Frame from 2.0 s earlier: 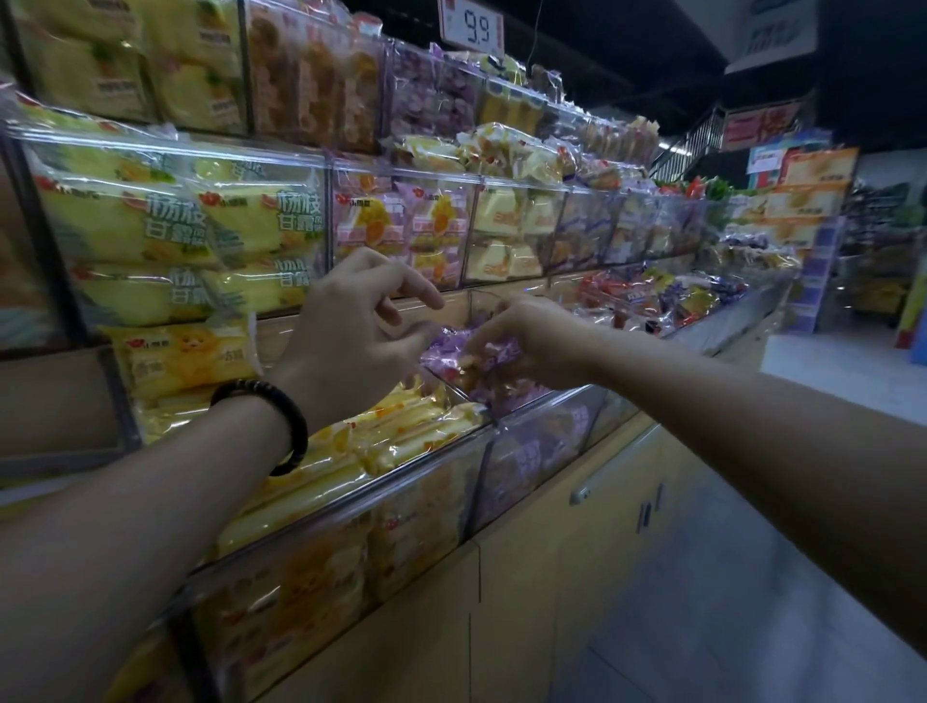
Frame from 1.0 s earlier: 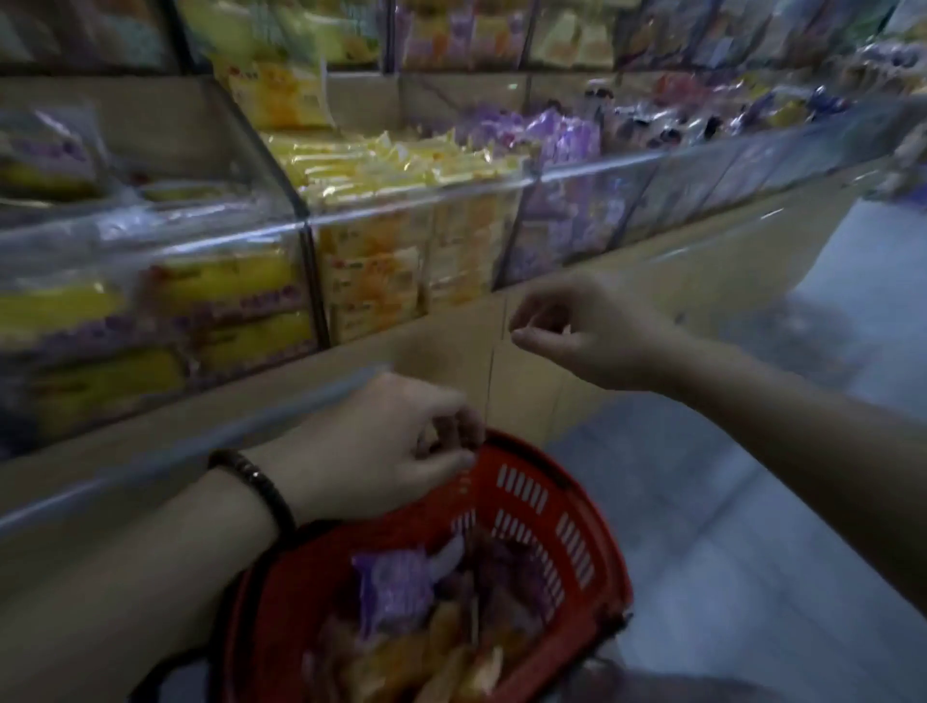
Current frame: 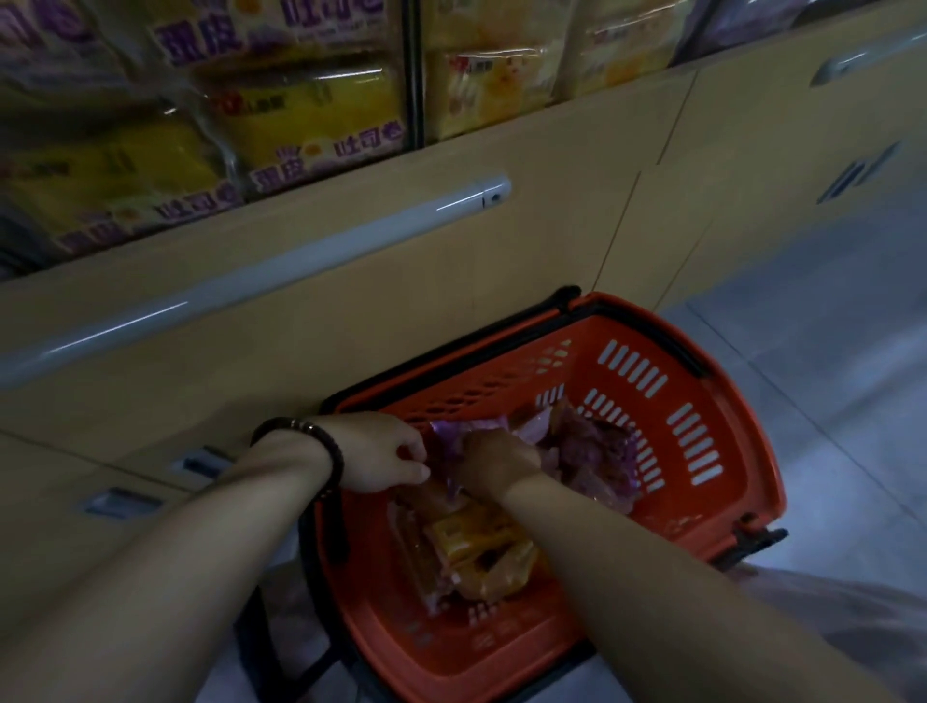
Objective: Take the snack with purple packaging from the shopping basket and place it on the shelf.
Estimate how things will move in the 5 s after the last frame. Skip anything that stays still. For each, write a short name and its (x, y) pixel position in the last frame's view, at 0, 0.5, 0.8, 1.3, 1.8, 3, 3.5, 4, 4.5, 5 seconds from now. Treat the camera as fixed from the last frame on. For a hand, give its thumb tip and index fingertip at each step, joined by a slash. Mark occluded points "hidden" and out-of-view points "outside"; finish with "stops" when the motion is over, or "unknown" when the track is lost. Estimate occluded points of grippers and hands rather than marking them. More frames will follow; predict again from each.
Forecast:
purple snack packet: (452, 445) (478, 458) (453, 431) (463, 424) (449, 423) hidden hidden hidden outside outside
purple snack packet: (597, 455) (597, 455) (597, 455) (607, 477) (598, 458) (796, 357) hidden hidden outside outside
left hand: (432, 466)/(427, 455) (445, 493)/(466, 401) (455, 464)/(451, 436) (481, 434)/(471, 404) (470, 400)/(469, 401) (813, 450)/(628, 268) unknown
right hand: (449, 482)/(455, 466) (493, 450)/(493, 444) (510, 382)/(510, 394) (572, 446)/(577, 431) (586, 430)/(592, 423) (788, 384)/(804, 217) unknown

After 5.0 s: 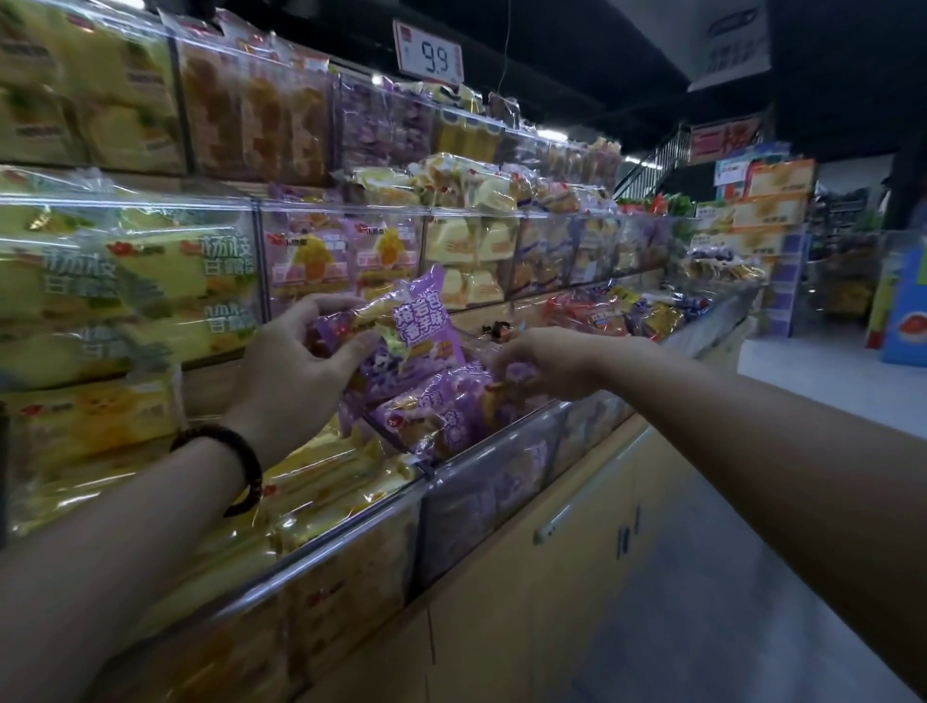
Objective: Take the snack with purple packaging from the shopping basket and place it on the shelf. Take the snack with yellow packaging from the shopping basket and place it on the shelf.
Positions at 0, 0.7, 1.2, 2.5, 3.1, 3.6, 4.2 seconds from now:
purple snack packet: (398, 341) (348, 300) hidden hidden hidden hidden hidden
purple snack packet: (510, 394) (484, 393) hidden hidden hidden hidden hidden
left hand: (373, 332)/(362, 302) (336, 297)/(323, 267) (281, 311)/(249, 295) outside outside outside outside
right hand: (510, 396)/(490, 387) (368, 308)/(340, 263) (339, 340)/(329, 322) outside outside outside outside

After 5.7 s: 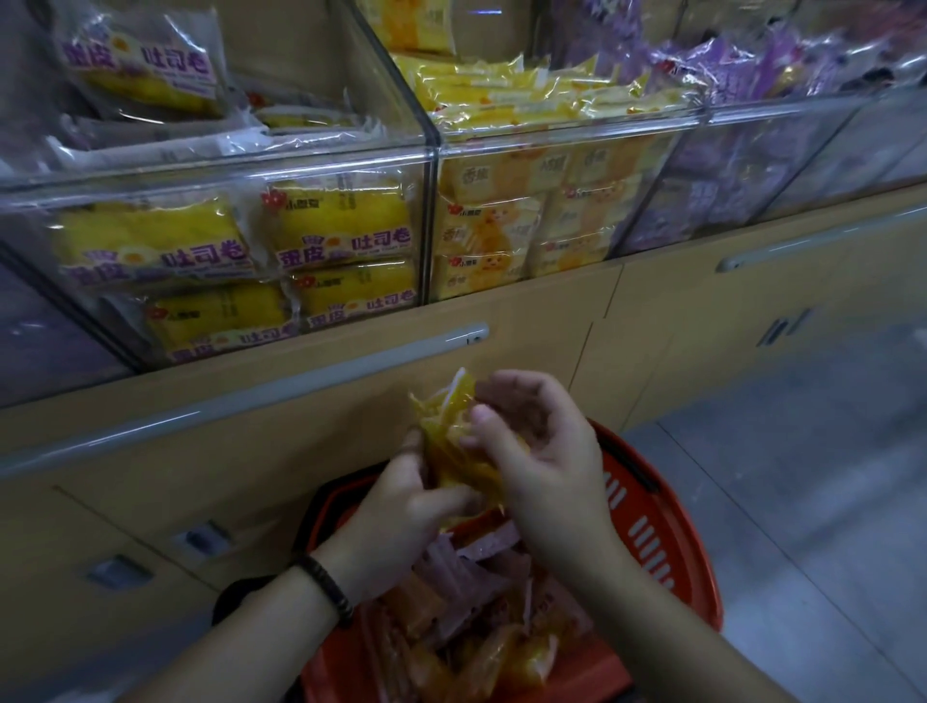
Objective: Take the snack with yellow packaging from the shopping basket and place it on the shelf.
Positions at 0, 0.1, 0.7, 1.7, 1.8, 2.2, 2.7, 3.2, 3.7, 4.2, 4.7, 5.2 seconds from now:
yellow snack packet: (442, 442) (431, 443) (429, 403) outside outside outside outside (427, 8) (433, 5) outside stops
yellow snack packet: (469, 442) (463, 461) (485, 439) outside outside outside outside outside (494, 17) (501, 19) (509, 22) (509, 22)
yellow snack packet: (532, 659) (532, 659) (532, 659) (532, 659) (532, 659) (532, 659) (532, 659) (532, 659) (532, 659) (532, 659) (532, 659) (506, 616)
left hand: (482, 493)/(476, 435) (484, 472)/(468, 436) (474, 447)/(471, 420) outside outside outside outside outside (389, 14)/outside outside (462, 524)/(457, 523) (418, 577)/(409, 561)
right hand: (478, 411)/(488, 386) (495, 414)/(489, 386) (487, 460)/(503, 448) outside outside outside outside outside (491, 14)/outside outside (510, 438)/(514, 446) (490, 678)/(495, 639)

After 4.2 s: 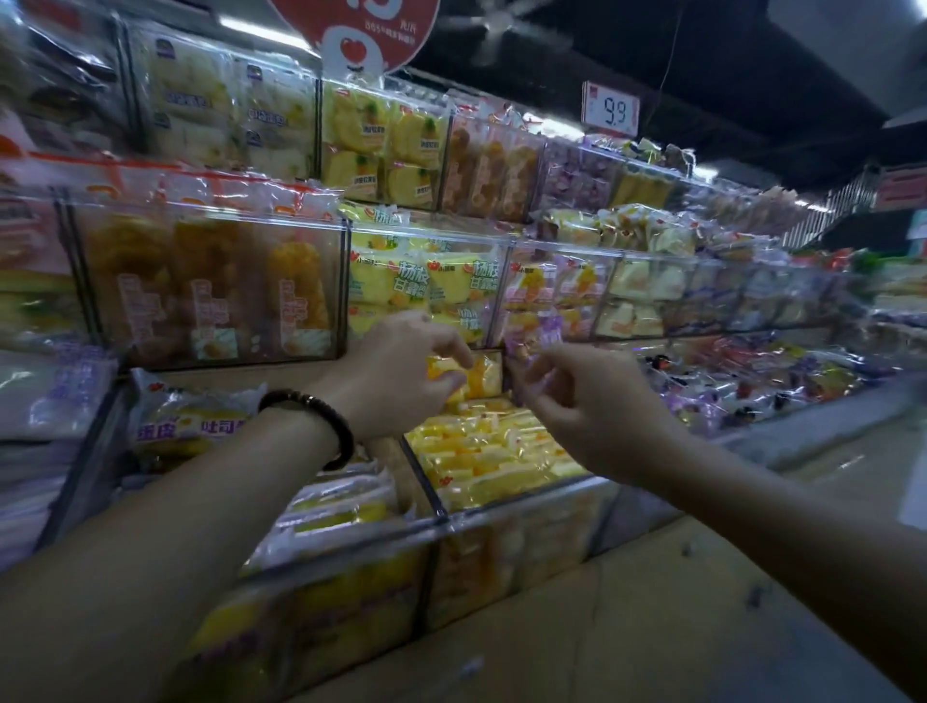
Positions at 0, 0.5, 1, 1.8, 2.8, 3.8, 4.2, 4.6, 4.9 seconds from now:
yellow snack packet: outside outside outside outside outside outside (480, 443) (458, 380) (442, 390)
yellow snack packet: outside outside outside outside outside outside (665, 458) (581, 328) (507, 339)
left hand: (471, 373)/(477, 363) outside outside outside outside outside (471, 455)/(442, 414) (446, 382)/(437, 361) (427, 380)/(429, 367)
right hand: (531, 393)/(529, 390) outside outside outside outside outside (667, 491)/(669, 447) (586, 344)/(581, 299) (514, 345)/(502, 313)

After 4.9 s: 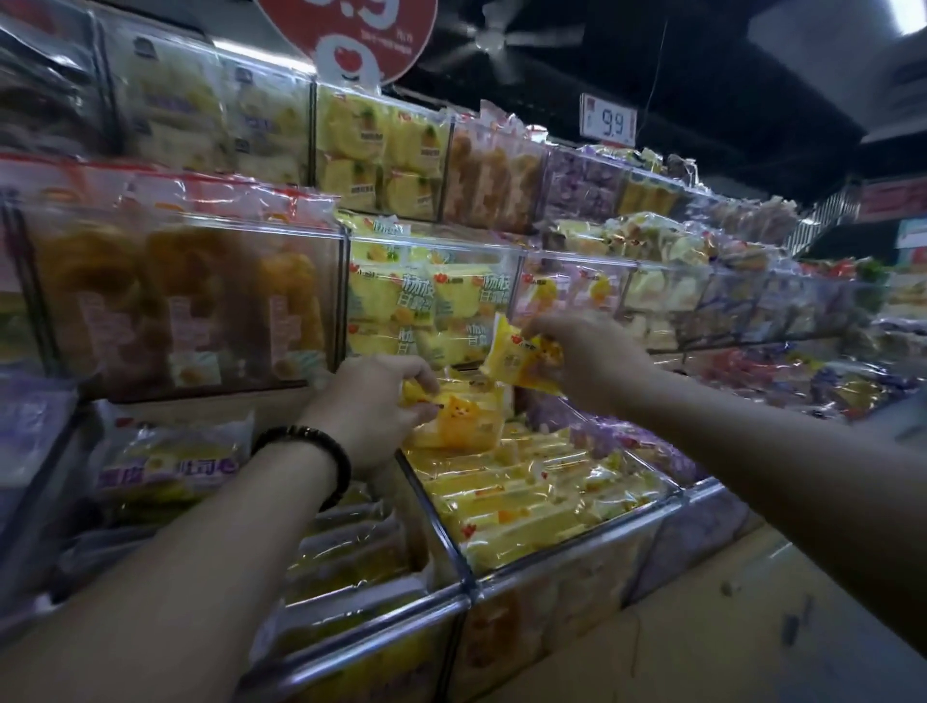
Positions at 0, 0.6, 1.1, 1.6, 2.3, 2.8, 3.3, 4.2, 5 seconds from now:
yellow snack packet: (524, 358) (505, 395) (519, 410) stops
left hand: (439, 406)/(440, 391) (435, 409)/(437, 397) (473, 396)/(480, 380) outside outside outside outside outside outside
right hand: (533, 365)/(518, 328) (525, 405)/(489, 378) (578, 475)/(572, 455) outside outside outside outside outside outside

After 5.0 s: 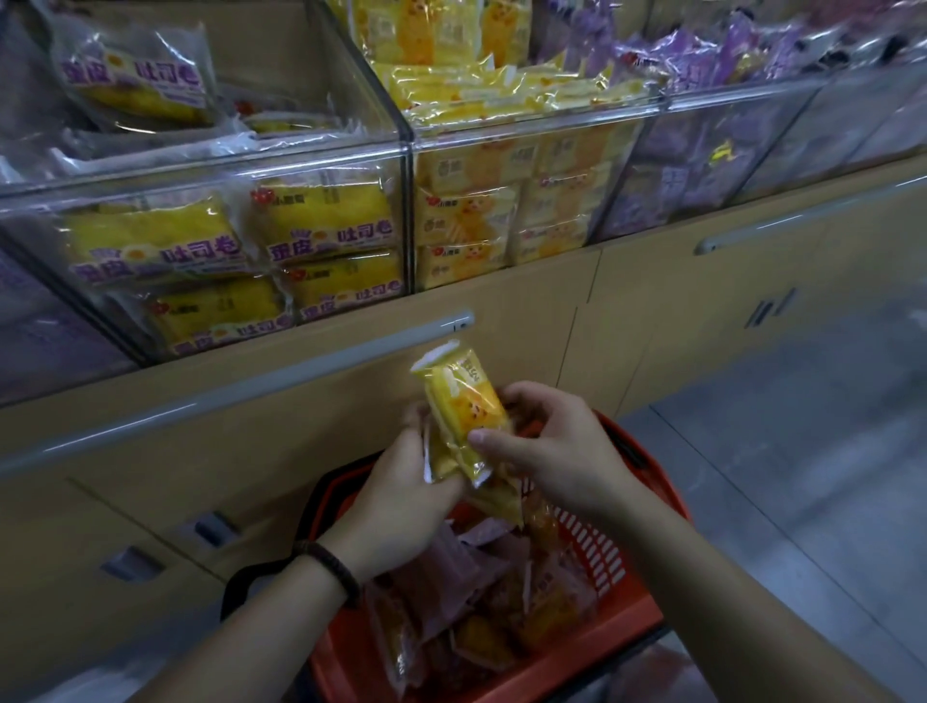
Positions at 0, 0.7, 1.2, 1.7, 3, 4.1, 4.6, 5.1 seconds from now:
yellow snack packet: (463, 467) (428, 439) (440, 415) (436, 342) (443, 30) (438, 37) (438, 37) hidden
yellow snack packet: (463, 406) (499, 411) (475, 446) (526, 318) outside (525, 34) (525, 34) hidden
left hand: (483, 461)/(459, 408) (426, 407)/(438, 404) (475, 478)/(430, 398) (480, 421)/(491, 249) (416, 12)/outside (480, 134)/(495, 84) (427, 536)/(424, 529) (404, 555)/(393, 543)
right hand: (471, 430)/(483, 412) (487, 439)/(488, 417) (482, 432)/(528, 338) (508, 406)/(503, 313) (534, 10)/outside (539, 109)/(539, 94) (491, 518)/(516, 533) (516, 613)/(522, 566)

